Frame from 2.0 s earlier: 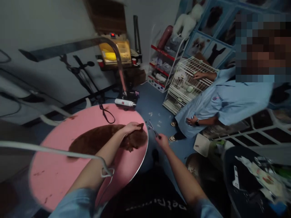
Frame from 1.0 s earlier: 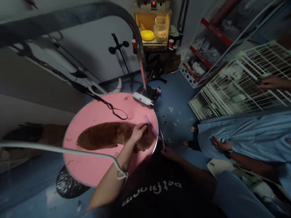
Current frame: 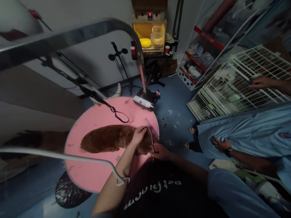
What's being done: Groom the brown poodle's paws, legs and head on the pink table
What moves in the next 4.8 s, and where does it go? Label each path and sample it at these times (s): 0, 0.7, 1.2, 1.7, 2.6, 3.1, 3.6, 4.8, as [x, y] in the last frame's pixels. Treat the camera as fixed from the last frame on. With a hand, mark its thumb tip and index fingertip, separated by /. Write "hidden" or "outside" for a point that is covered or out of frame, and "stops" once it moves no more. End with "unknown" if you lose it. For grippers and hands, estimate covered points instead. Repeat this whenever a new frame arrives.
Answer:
brown poodle: [116, 139] [116, 139] [117, 139] [117, 140] [114, 142] [113, 144] [109, 145] [109, 146]
steel grooming scissors: [152, 143] [154, 142] [156, 142] [154, 154] [150, 174] [148, 155] [147, 156] [151, 156]
purple grooming comb: [152, 128] [152, 128] [152, 128] [152, 128] [140, 167] [124, 171] [106, 177] [106, 177]
left hand: [148, 128]/[147, 130] [147, 130]/[146, 132] [147, 131]/[146, 133] [122, 131]/[124, 131] [134, 146]/[133, 147] [134, 150]/[132, 152] [139, 145]/[144, 144] [139, 141]/[141, 143]
right hand: [151, 156]/[150, 149] [155, 158]/[153, 151] [159, 155]/[156, 151] [154, 140]/[157, 140] [156, 169]/[153, 169] [138, 157]/[137, 163] [139, 155]/[144, 154] [152, 171]/[148, 165]

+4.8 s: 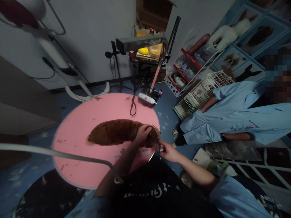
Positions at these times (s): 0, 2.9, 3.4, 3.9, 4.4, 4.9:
brown poodle: [123, 133] hidden hidden [112, 115] [98, 116] [91, 115]
steel grooming scissors: [159, 142] [114, 188] [123, 198] [108, 188] [88, 185] hidden
purple grooming comb: [135, 151] [104, 192] [121, 193] [106, 182] [93, 164] [38, 125]
right hand: [161, 154]/[157, 149] [124, 199]/[120, 198] [112, 217]/[112, 214] [90, 203]/[94, 200] [85, 181]/[88, 179] [70, 131]/[85, 137]

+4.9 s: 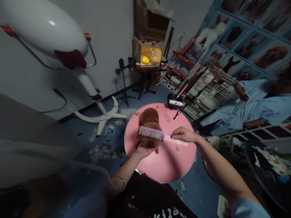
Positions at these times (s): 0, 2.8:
brown poodle: [149, 126] [155, 132]
purple grooming comb: [163, 136] [173, 150]
right hand: [171, 136]/[174, 139] [172, 159]/[169, 152]

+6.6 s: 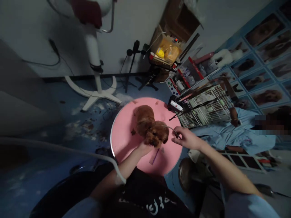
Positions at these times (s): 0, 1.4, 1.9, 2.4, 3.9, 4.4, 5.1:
brown poodle: hidden hidden hidden [150, 123] [155, 126] [153, 126] [154, 122]
steel grooming scissors: [170, 129] [158, 150] [156, 150] [156, 148] [152, 159] [157, 167] [164, 154]
purple grooming comb: [154, 156] [154, 156] [154, 156] [154, 156] [150, 146] [161, 158] [164, 147]
right hand: [172, 140]/[173, 138] [165, 167]/[162, 160] [160, 168]/[152, 158] [150, 155]/[150, 157] [147, 145]/[144, 144] [155, 148]/[152, 147] [160, 144]/[156, 146]

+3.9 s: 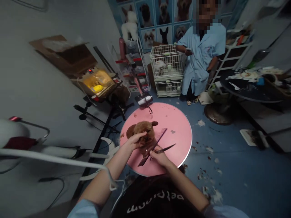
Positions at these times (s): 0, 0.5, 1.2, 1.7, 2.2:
steel grooming scissors: [164, 150] [170, 149] [171, 134] [166, 142] [161, 143]
purple grooming comb: [153, 147] [167, 143] [166, 132] [162, 150] [159, 156]
right hand: [150, 150]/[150, 150] [155, 144]/[156, 145] [162, 134]/[162, 138] [158, 147]/[160, 149] [156, 153]/[157, 153]

